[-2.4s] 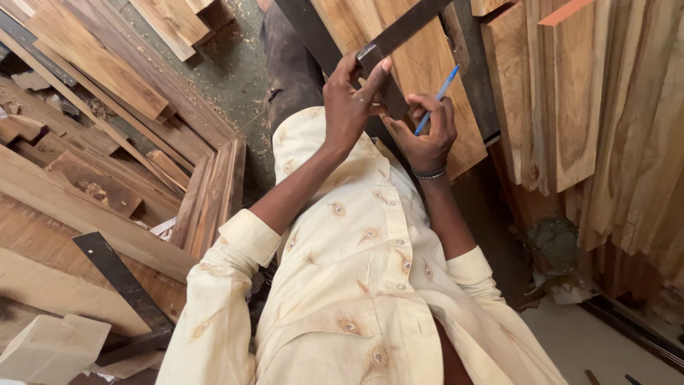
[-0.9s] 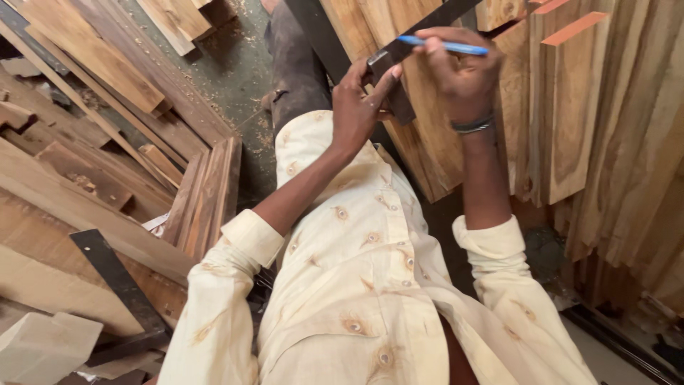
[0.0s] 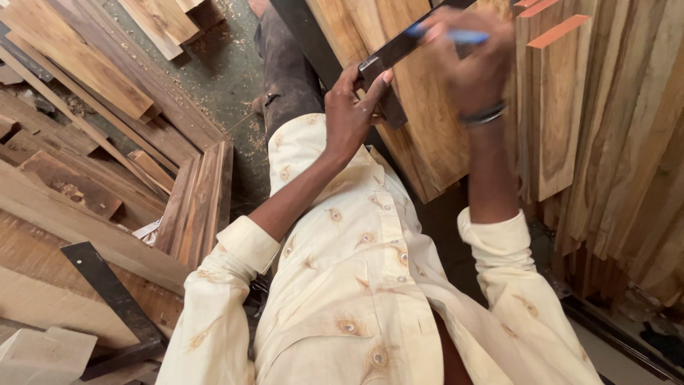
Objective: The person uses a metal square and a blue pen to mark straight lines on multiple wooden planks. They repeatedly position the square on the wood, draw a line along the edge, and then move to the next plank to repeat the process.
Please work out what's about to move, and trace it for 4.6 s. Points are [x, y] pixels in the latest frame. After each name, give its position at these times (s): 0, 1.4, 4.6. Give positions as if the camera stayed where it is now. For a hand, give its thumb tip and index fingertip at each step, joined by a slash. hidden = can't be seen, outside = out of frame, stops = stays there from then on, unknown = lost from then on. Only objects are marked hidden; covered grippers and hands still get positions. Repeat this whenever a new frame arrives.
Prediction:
blue pen: [449, 35] [428, 92] hidden
left hand: [390, 74]/[379, 69] [384, 62]/[370, 64] [379, 64]/[366, 67]
right hand: [434, 23]/[428, 25] [379, 112]/[404, 85] outside

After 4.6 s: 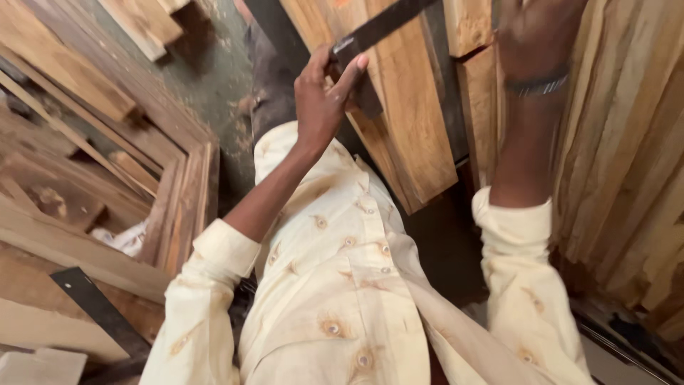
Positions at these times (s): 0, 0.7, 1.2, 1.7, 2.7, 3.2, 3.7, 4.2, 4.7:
metal try square: [361, 43] [427, 177] [409, 240] [369, 239] [372, 217] [412, 192] [426, 172] [431, 166] [413, 183]
blue pen: hidden [450, 222] [385, 240] hidden hidden hidden hidden hidden hidden
wooden plank with orange end: [404, 80] [391, 58] [442, 123] [511, 140] [506, 122] hidden hidden hidden hidden
wooden plank with wavy grain: hidden hidden [422, 156] [422, 156] [422, 156] [422, 156] [398, 124] [403, 108] [396, 93]
left hand: [364, 57]/[351, 60] [374, 118]/[426, 81] [409, 137]/[440, 100] [533, 123]/[492, 124] [482, 102]/[517, 99] [331, 13]/outside outside outside outside
right hand: outside [444, 201]/[426, 208] [402, 251]/[386, 244] [360, 245]/[353, 244] [364, 219]/[355, 220] [405, 190]/[391, 190] [414, 167]/[411, 171] [418, 165]/[413, 169] [405, 180]/[394, 187]

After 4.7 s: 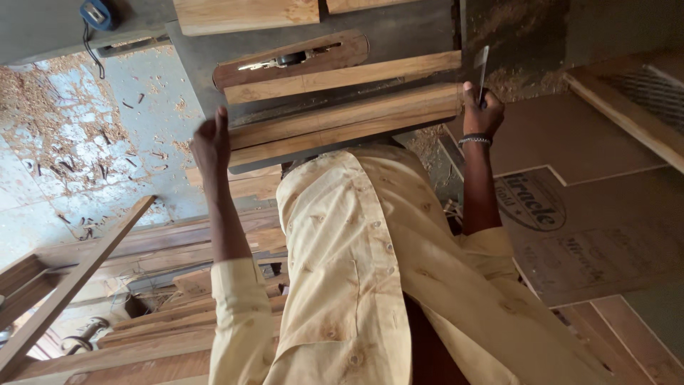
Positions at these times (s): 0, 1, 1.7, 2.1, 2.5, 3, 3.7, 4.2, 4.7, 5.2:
metal try square: [482, 71] [488, 72] [484, 58] [455, 24] [480, 76] [465, 132] [403, 216] [366, 130] [369, 110] [372, 111]
blue pen: hidden hidden hidden hidden [476, 124] [458, 176] [453, 201] [510, 160] [500, 173] [486, 165]
wooden plank with wavy grain: [342, 77] [342, 77] [342, 77] [329, 69] [312, 103] [314, 140] [301, 135] stops
left hand: [225, 107]/[228, 129] [260, 124]/[244, 113] [244, 91]/[224, 86] [226, 71]/[214, 80] [207, 148]/[182, 130] [222, 181]/[198, 164] [389, 223]/[406, 191] [348, 178]/[376, 165] [344, 138]/[376, 129] [343, 126]/[378, 116]
right hand: [467, 82]/[470, 97] [472, 84]/[470, 88] [463, 66]/[464, 75] [444, 40]/[446, 59] [465, 96]/[458, 100] [454, 151]/[446, 148] [430, 236]/[449, 215] [487, 158]/[478, 155] [474, 175]/[469, 173] [462, 168]/[457, 167]

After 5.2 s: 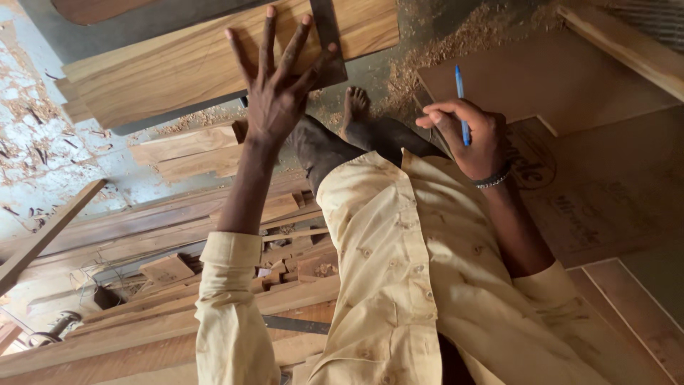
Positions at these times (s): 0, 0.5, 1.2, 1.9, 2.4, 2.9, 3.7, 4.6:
metal try square: [327, 43] [329, 54] [330, 60] [326, 67] [327, 73] [327, 71] [327, 66] [373, 56]
blue pen: [462, 105] [457, 99] [455, 97] [421, 76] [405, 68] [374, 55] [462, 78] [467, 80]
left hand: [294, 66]/[334, 50] [300, 65]/[331, 51] [298, 73]/[324, 57] [298, 80]/[318, 61] [295, 82]/[318, 64] [301, 83]/[318, 62] [291, 81]/[320, 60] [328, 72]/[361, 52]
right hand: [434, 110]/[429, 109] [431, 106]/[426, 106] [452, 95]/[430, 80] [410, 71]/[399, 48] [383, 58]/[377, 56] [361, 49]/[366, 46] [452, 70]/[444, 63] [457, 69]/[449, 62]

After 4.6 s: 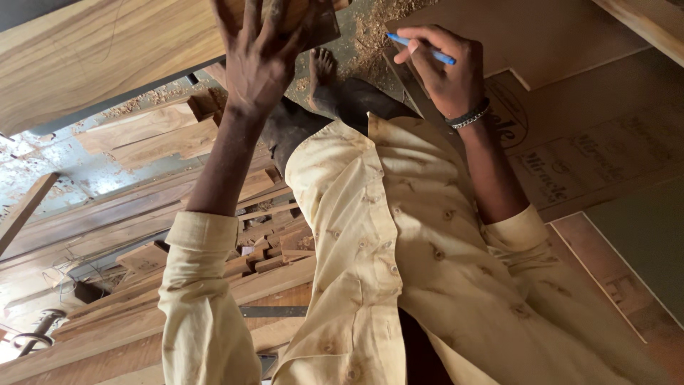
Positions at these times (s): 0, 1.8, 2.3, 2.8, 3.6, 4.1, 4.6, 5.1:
metal try square: [323, 24] [321, 22] [324, 15] [317, 15] [170, 84] [165, 84] [156, 93] [165, 93]
blue pen: [421, 48] [399, 11] [359, 8] [355, 25] [349, 54] [245, 91] [218, 86] [224, 80]
left hand: [275, 45]/[308, 19] [290, 42]/[309, 21] [295, 46]/[308, 23] [294, 46]/[307, 22] [203, 122]/[219, 110] [199, 118]/[210, 109] [188, 121]/[199, 108] [189, 115]/[209, 102]
right hand: [408, 36]/[400, 28] outside [346, 5]/[350, 0] unknown

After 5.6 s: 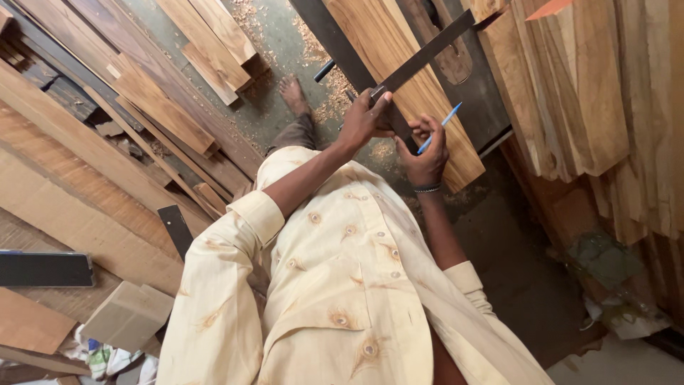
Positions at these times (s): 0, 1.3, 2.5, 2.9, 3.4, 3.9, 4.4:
blue pen: [439, 127] [413, 87] [443, 95] [429, 114] [431, 113] [447, 106] [439, 44]
wooden plank with wavy grain: [406, 80] [406, 80] [407, 72] [410, 96] [410, 96] [411, 92] [412, 102]
right hand: [397, 139]/[424, 115] [412, 75]/[412, 75] [419, 103]/[427, 87] [389, 134]/[409, 105] [388, 130]/[408, 108] [410, 116]/[432, 88] [427, 33]/[414, 48]

